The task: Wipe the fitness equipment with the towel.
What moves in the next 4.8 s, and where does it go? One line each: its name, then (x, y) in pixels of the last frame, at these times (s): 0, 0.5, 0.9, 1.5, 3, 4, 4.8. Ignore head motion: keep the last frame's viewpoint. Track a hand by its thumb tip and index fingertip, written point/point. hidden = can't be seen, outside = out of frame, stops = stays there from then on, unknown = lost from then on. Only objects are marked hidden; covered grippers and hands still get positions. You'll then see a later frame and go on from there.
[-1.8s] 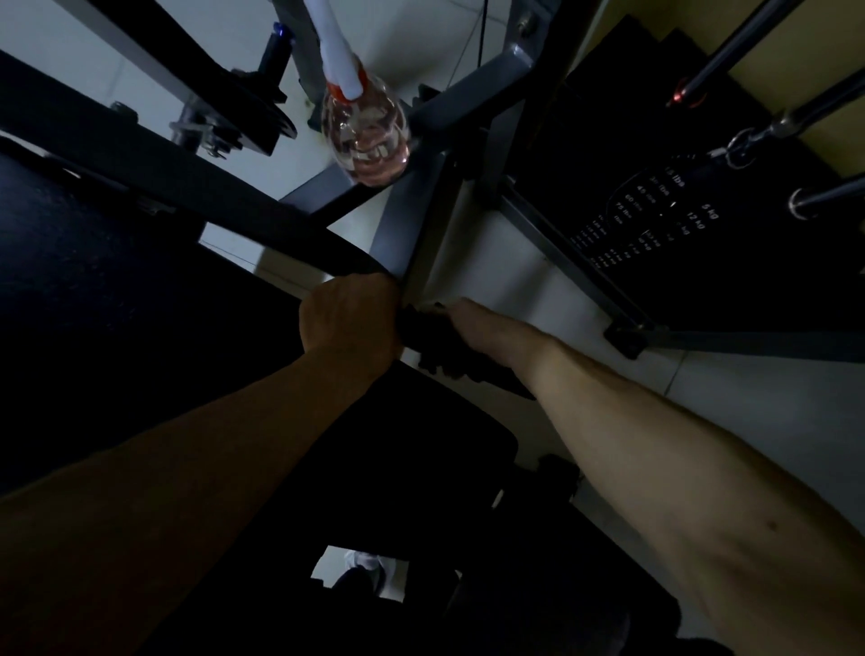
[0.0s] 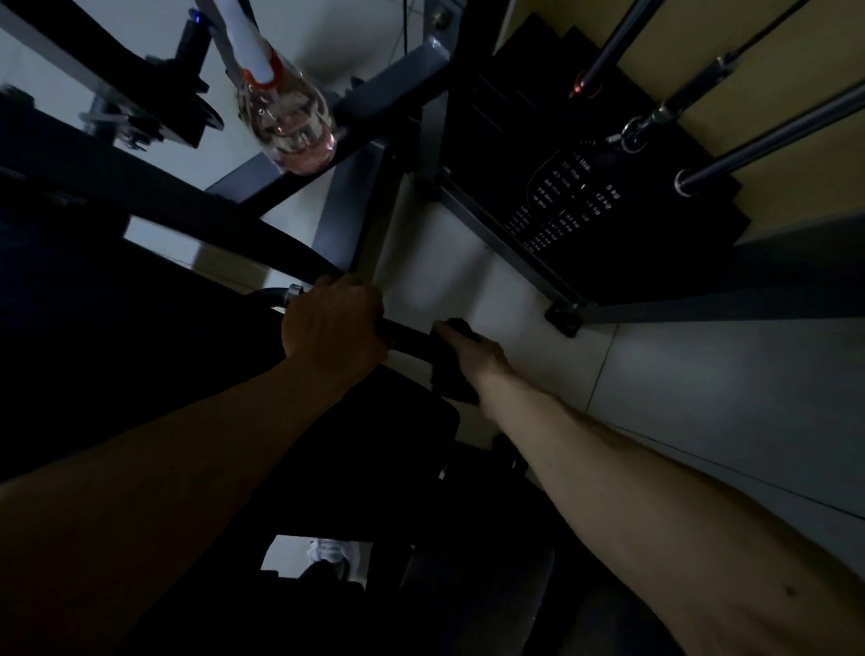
dark towel: (454, 363) (487, 359) (401, 303) (506, 383) (345, 227) (530, 246) (428, 310)
clear spray bottle with white and orange head: (281, 105) (281, 105) (281, 105) (281, 105) (422, 165) (630, 331) (531, 346)
metal weight selector pin with black knob: hidden hidden hidden hidden hidden (574, 202) (484, 225)
left hand: (384, 330)/(366, 317) (384, 337)/(368, 324) (340, 317)/(341, 305) (329, 369)/(347, 359) (368, 164)/(364, 186) (552, 230)/(530, 248) (475, 254)/(469, 284)
right hand: (440, 322)/(437, 347) (486, 327)/(491, 353) (396, 313)/(424, 288) (517, 390)/(499, 354) (416, 136)/(442, 113) (627, 297)/(616, 262) (492, 315)/(466, 279)

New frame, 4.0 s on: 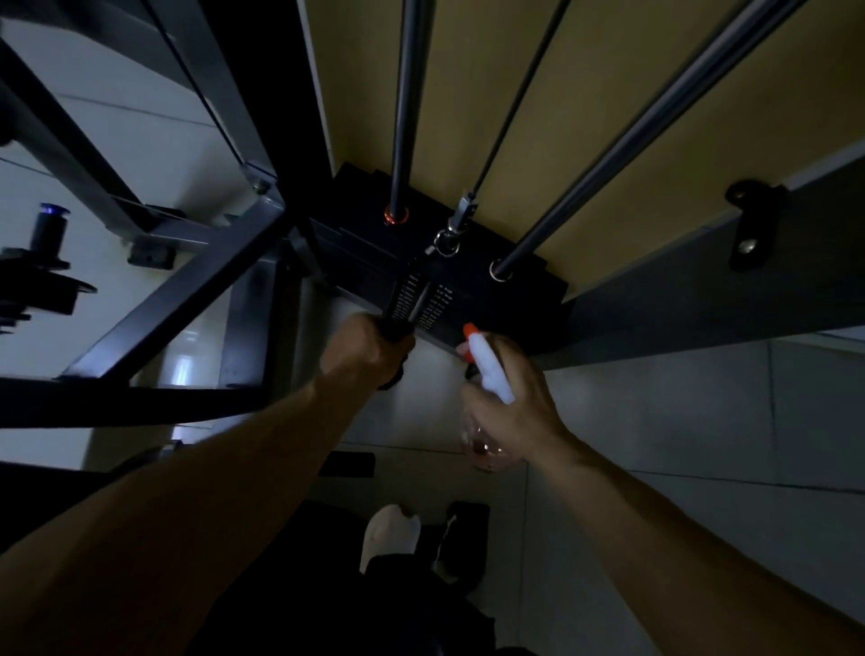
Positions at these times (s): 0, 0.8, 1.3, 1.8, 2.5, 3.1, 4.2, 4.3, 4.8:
dark towel: (391, 349) (290, 444) (284, 403) (263, 362) (204, 377) (218, 380) (389, 377) (345, 396) (338, 388)
clear spray bottle with white and orange head: (489, 406) (392, 452) (413, 448) (435, 446) (180, 233) (166, 232) (174, 233) stops
metal weight selector pin with black knob: (418, 304) (324, 356) (300, 337) (301, 333) (235, 351) (246, 344) (321, 349) (321, 355) (312, 349)
left hand: (405, 331)/(392, 350) (318, 386)/(327, 408) (310, 360)/(311, 378) (283, 349)/(273, 354) (225, 370)/(198, 387) (241, 367)/(225, 375) (319, 370)/(319, 377) (316, 370)/(321, 381) (306, 354)/(314, 366)
right hand: (467, 384)/(458, 351) (339, 441)/(310, 414) (362, 421)/(342, 402) (353, 396)/(376, 416) (148, 208)/(158, 204) (112, 230)/(142, 176) (370, 358)/(417, 331) (341, 363)/(387, 340) (343, 352)/(356, 341)

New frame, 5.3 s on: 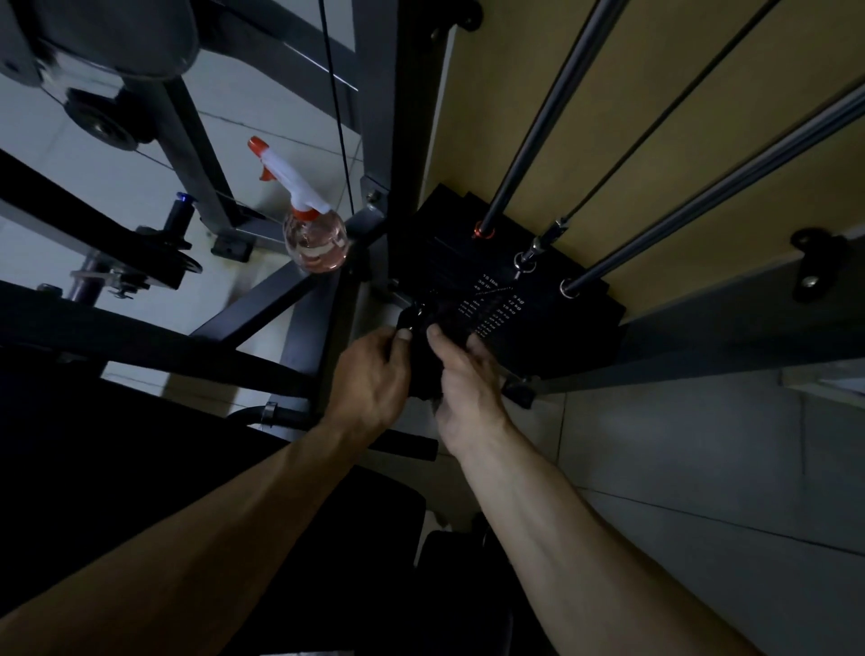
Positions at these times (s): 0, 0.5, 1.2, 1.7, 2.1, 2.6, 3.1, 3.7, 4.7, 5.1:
dark towel: (428, 357) (430, 356) (474, 306) (424, 347) (444, 348) (445, 337) (451, 333) (457, 359) (480, 351) (465, 355)
metal weight selector pin with black knob: (411, 321) (422, 314) (398, 310) (411, 341) (419, 342) (424, 329) (419, 321) (413, 312) (430, 350) (452, 341)
left hand: (406, 324)/(417, 353) (413, 318)/(415, 346) (391, 319)/(393, 347) (412, 335)/(411, 351) (416, 331)/(407, 346) (418, 325)/(412, 335) (434, 326)/(432, 351) (411, 318)/(416, 331) (421, 352)/(410, 351) (452, 333)/(456, 328)
right hand: (429, 329)/(449, 327) (436, 317)/(437, 312) (465, 304)/(483, 284) (437, 288)/(420, 296) (429, 295)/(431, 324) (422, 294)/(439, 323) (430, 286)/(443, 320) (460, 321)/(455, 330) (472, 314)/(493, 355) (460, 358)/(459, 333)

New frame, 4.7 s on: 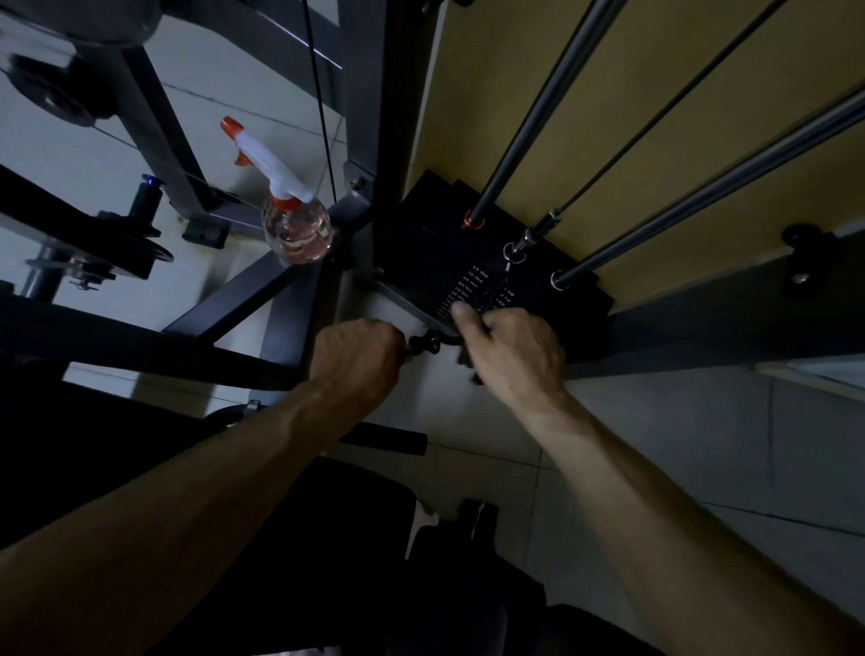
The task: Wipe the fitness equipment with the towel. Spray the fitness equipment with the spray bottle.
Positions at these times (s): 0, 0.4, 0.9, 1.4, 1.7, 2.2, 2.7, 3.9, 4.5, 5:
dark towel: (473, 346) (456, 349) (486, 376) (474, 377) (485, 331) (446, 361) (194, 254) hidden hidden hidden
metal weight selector pin with black knob: (420, 345) (443, 335) (495, 305) (479, 313) hidden hidden hidden hidden hidden hidden
left hand: (411, 347)/(399, 345) (444, 328)/(448, 322) (467, 294)/(479, 312) (427, 272)/(427, 281) (448, 286)/(450, 282) (445, 315)/(441, 331) (186, 214)/(195, 238) unknown
right hand: (464, 309)/(486, 351) (451, 353)/(449, 327) (473, 339)/(477, 337) (455, 338)/(462, 346) (468, 289)/(477, 305) (458, 342)/(451, 335) (274, 199)/(304, 174) unknown

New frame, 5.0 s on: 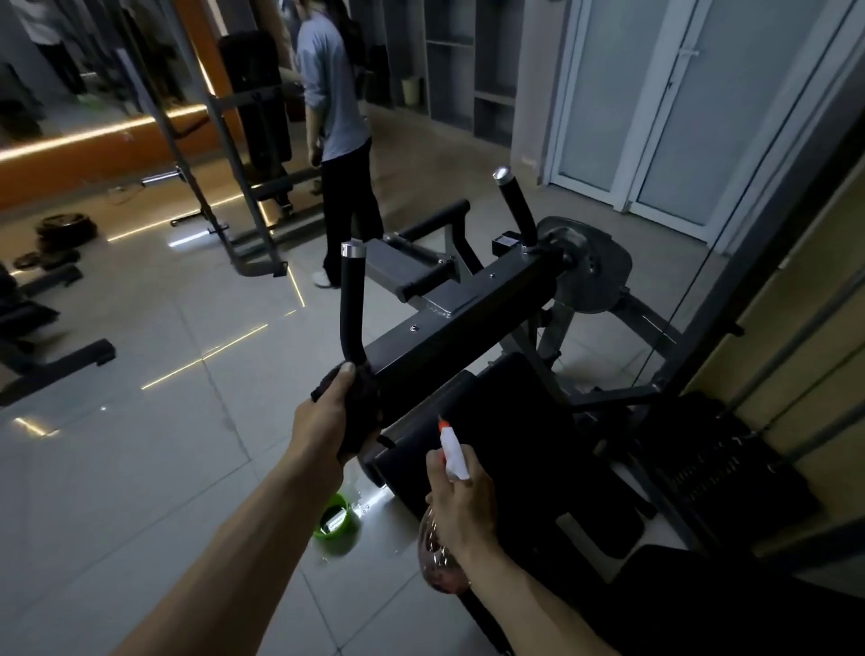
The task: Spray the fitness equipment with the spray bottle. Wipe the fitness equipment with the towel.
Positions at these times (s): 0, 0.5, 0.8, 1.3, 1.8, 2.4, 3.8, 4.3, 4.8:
dark towel: (357, 408) (460, 348) (496, 315) (458, 300) (409, 307) (490, 268) (552, 295) (560, 292) (542, 318)
clear spray bottle with white and orange head: (447, 521) (529, 433) (563, 384) (540, 321) (446, 266) stops
left hand: (357, 366)/(365, 383) (468, 313)/(467, 330) (509, 279)/(502, 298) (462, 279)/(463, 289) (409, 308)/(408, 303) (499, 287)/(494, 265) (513, 301)/(523, 253) stops
right hand: (433, 449)/(435, 461) (532, 365)/(531, 364) (576, 312)/(572, 310) (540, 274)/(539, 256) (433, 224)/(437, 199) (516, 256)/(515, 247) (553, 291)/(552, 283) (560, 300)/(565, 299) (544, 317)/(551, 313)

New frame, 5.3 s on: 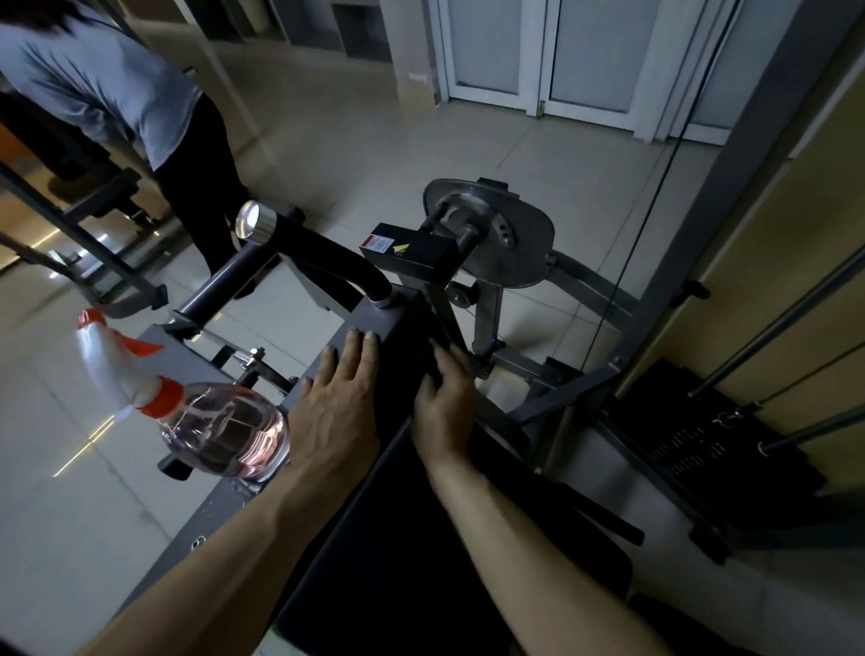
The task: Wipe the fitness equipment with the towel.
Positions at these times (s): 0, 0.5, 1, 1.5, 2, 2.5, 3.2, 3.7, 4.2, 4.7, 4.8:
dark towel: (434, 368) (416, 401) (425, 404) (438, 378) (446, 385) (435, 350) (367, 470) (400, 433) (411, 438) (413, 429) (364, 499)
left hand: (373, 409)/(365, 324) (375, 411)/(363, 325) (372, 412)/(365, 324) (377, 414)/(365, 327) (381, 412)/(366, 327) (358, 459)/(351, 373) (323, 535)/(327, 489) (332, 540)/(329, 504) (330, 544)/(330, 501) (331, 551)/(332, 502) (336, 550)/(334, 504)
right hand: (425, 378)/(427, 342) (419, 401)/(405, 367) (425, 413)/(410, 385) (423, 378)/(421, 365) (435, 391)/(433, 366) (418, 358)/(416, 338) (359, 468)/(353, 441) (379, 443)/(377, 419) (400, 449)/(415, 417) (390, 450)/(390, 425) (353, 499)/(350, 480)

